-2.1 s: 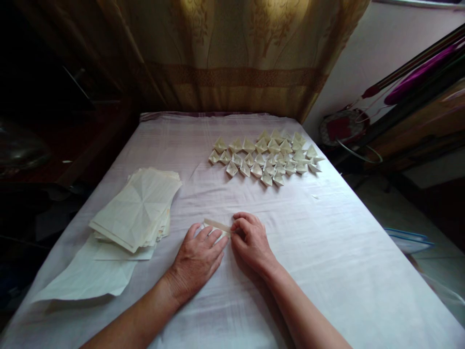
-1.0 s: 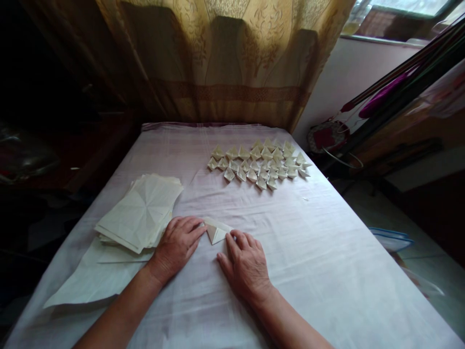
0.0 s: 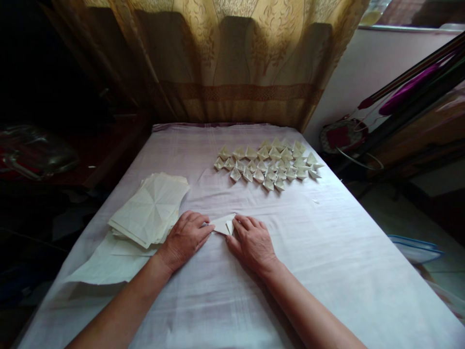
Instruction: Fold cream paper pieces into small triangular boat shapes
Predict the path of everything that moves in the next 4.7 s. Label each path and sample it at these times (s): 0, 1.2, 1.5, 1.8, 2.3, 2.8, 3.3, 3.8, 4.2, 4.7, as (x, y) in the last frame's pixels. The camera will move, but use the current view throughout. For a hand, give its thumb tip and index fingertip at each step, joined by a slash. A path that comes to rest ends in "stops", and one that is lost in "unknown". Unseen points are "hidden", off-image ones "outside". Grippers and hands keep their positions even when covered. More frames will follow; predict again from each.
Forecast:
left hand: (208, 231)/(215, 228) (212, 226)/(212, 226) (211, 225)/(211, 222) (211, 225)/(212, 227) (215, 228)/(219, 226) (216, 230)/(224, 226) (217, 232)/(226, 228) (225, 242)/(226, 226) (227, 231)/(226, 227) (213, 221)/(213, 213)
right hand: (229, 235)/(231, 222) (230, 235)/(231, 222) (235, 225)/(232, 223) (236, 222)/(234, 222) (238, 221)/(233, 215) (237, 224)/(238, 226) (238, 226)/(237, 227) (236, 231)/(234, 226) (235, 227)/(232, 224) (235, 222)/(233, 225)

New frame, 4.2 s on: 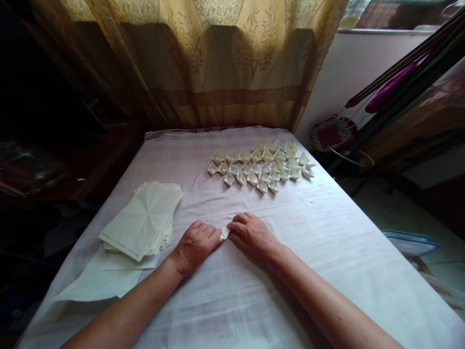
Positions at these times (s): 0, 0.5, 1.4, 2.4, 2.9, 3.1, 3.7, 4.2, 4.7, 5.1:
small folded cream paper piece: (225, 233) (217, 227) (224, 227) (221, 225) (221, 226) (220, 225) (219, 225) (214, 228) stops
left hand: (221, 238)/(220, 234) (208, 228)/(207, 220) (218, 231)/(220, 225) (217, 239)/(227, 232) (218, 239)/(227, 232) (218, 239)/(227, 233) (216, 242)/(225, 234) (199, 230)/(199, 226) (205, 232)/(205, 227) (203, 233)/(204, 232)
right hand: (230, 233)/(227, 230) (230, 228)/(228, 231) (235, 231)/(228, 223) (241, 238)/(235, 218) (236, 240)/(230, 219) (234, 238)/(229, 218) (232, 243)/(221, 226) (227, 247)/(221, 238) stops

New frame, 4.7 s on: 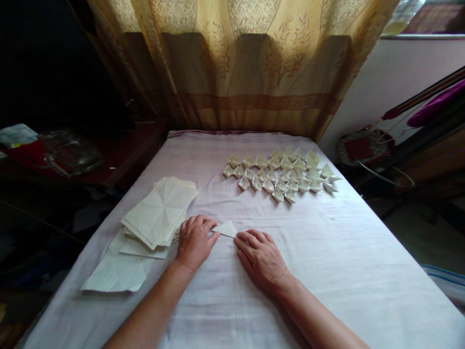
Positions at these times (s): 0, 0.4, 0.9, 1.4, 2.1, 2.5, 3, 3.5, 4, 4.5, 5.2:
left hand: (215, 232)/(215, 226) (214, 233)/(215, 231) (214, 231)/(214, 232) (212, 233)/(211, 233) (211, 235)/(214, 235) (204, 245)/(215, 237) (211, 237)/(214, 233) (212, 237)/(215, 235) (213, 238)/(218, 236) (216, 232)/(220, 233) (221, 224)/(222, 228)
right hand: (239, 250)/(232, 241) (239, 251)/(232, 242) (240, 251)/(232, 241) (240, 251)/(233, 242) (240, 251)/(233, 242) (240, 250)/(232, 242) (236, 240)/(230, 236) (238, 238)/(236, 235) (238, 238)/(235, 237) (239, 230)/(235, 235) (230, 228)/(224, 224)

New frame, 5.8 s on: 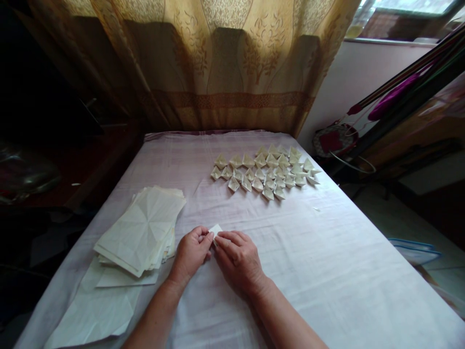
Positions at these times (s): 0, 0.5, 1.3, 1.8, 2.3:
small folded cream paper piece: (215, 233) (221, 236) (223, 240) (226, 237) (225, 237)
left hand: (217, 232)/(212, 238) (219, 237)/(216, 241) (217, 240)/(216, 236) (222, 259)/(228, 243) (222, 259)/(228, 244)
right hand: (219, 245)/(213, 239) (228, 235)/(226, 220) (228, 230)/(224, 233) (235, 232)/(228, 229) (237, 242)/(230, 236)

